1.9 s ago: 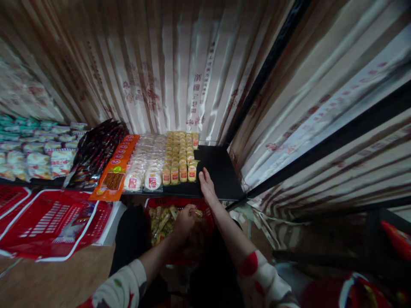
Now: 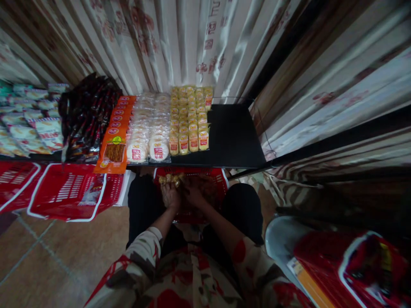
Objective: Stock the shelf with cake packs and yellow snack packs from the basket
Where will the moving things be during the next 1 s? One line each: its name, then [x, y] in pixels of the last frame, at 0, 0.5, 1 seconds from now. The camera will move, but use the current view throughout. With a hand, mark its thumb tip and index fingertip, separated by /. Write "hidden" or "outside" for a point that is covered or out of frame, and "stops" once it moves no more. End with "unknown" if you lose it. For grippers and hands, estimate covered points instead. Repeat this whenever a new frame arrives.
yellow snack pack with red label: hidden [181, 184] [194, 201]
left hand: [173, 190]/[175, 184] [179, 187]/[177, 183] [194, 199]/[192, 196]
right hand: [185, 191]/[180, 190] [190, 187]/[186, 184] [203, 196]/[199, 190]

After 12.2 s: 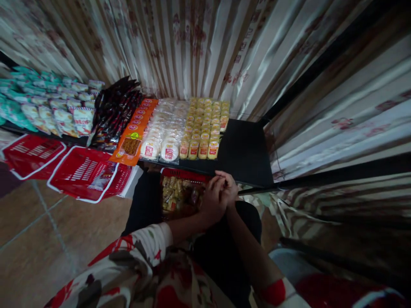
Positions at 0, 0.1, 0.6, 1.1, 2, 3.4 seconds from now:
yellow snack pack with red label: hidden hidden hidden [171, 185] [206, 202] [245, 169]
left hand: [225, 190]/[226, 179] [209, 194]/[209, 186] [171, 197]/[167, 189] [169, 198]/[170, 191] [196, 211]/[203, 199] [232, 168]/[240, 163]
right hand: [221, 181]/[216, 174] [206, 188]/[200, 182] [174, 200]/[171, 194] [174, 195]/[173, 190] unknown

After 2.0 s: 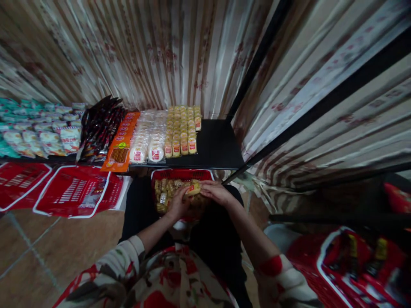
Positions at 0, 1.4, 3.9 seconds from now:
yellow snack pack with red label: [193, 188] [212, 154] [199, 127]
left hand: [187, 200]/[191, 189] [207, 155]/[212, 150] [215, 155]/[215, 146]

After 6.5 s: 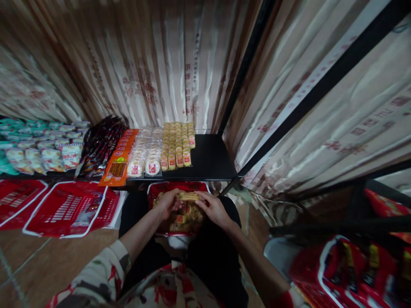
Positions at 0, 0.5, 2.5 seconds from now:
yellow snack pack with red label: [188, 197] [201, 185] [194, 144]
left hand: [181, 192]/[185, 195] [199, 179]/[198, 183] [204, 151]/[203, 145]
right hand: [197, 202]/[193, 194] [205, 191]/[201, 187] [196, 149]/[195, 144]

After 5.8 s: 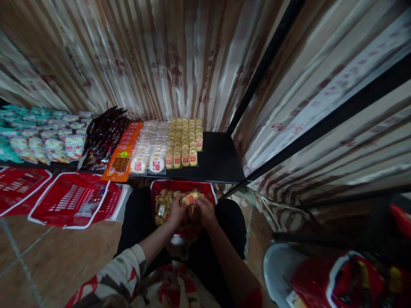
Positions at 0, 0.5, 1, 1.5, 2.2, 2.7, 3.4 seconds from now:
yellow snack pack with red label: [190, 198] [198, 194] [211, 172] [207, 151] [201, 149] stops
left hand: [185, 204]/[187, 196] [191, 195]/[200, 186] [207, 182]/[210, 168] [213, 165]/[209, 157] [209, 160]/[202, 153] unknown
right hand: [195, 197]/[196, 199] [200, 197]/[198, 186] [211, 176]/[212, 172] [208, 155]/[209, 153] [202, 150]/[203, 149] [202, 151]/[203, 147] [206, 157]/[206, 153]

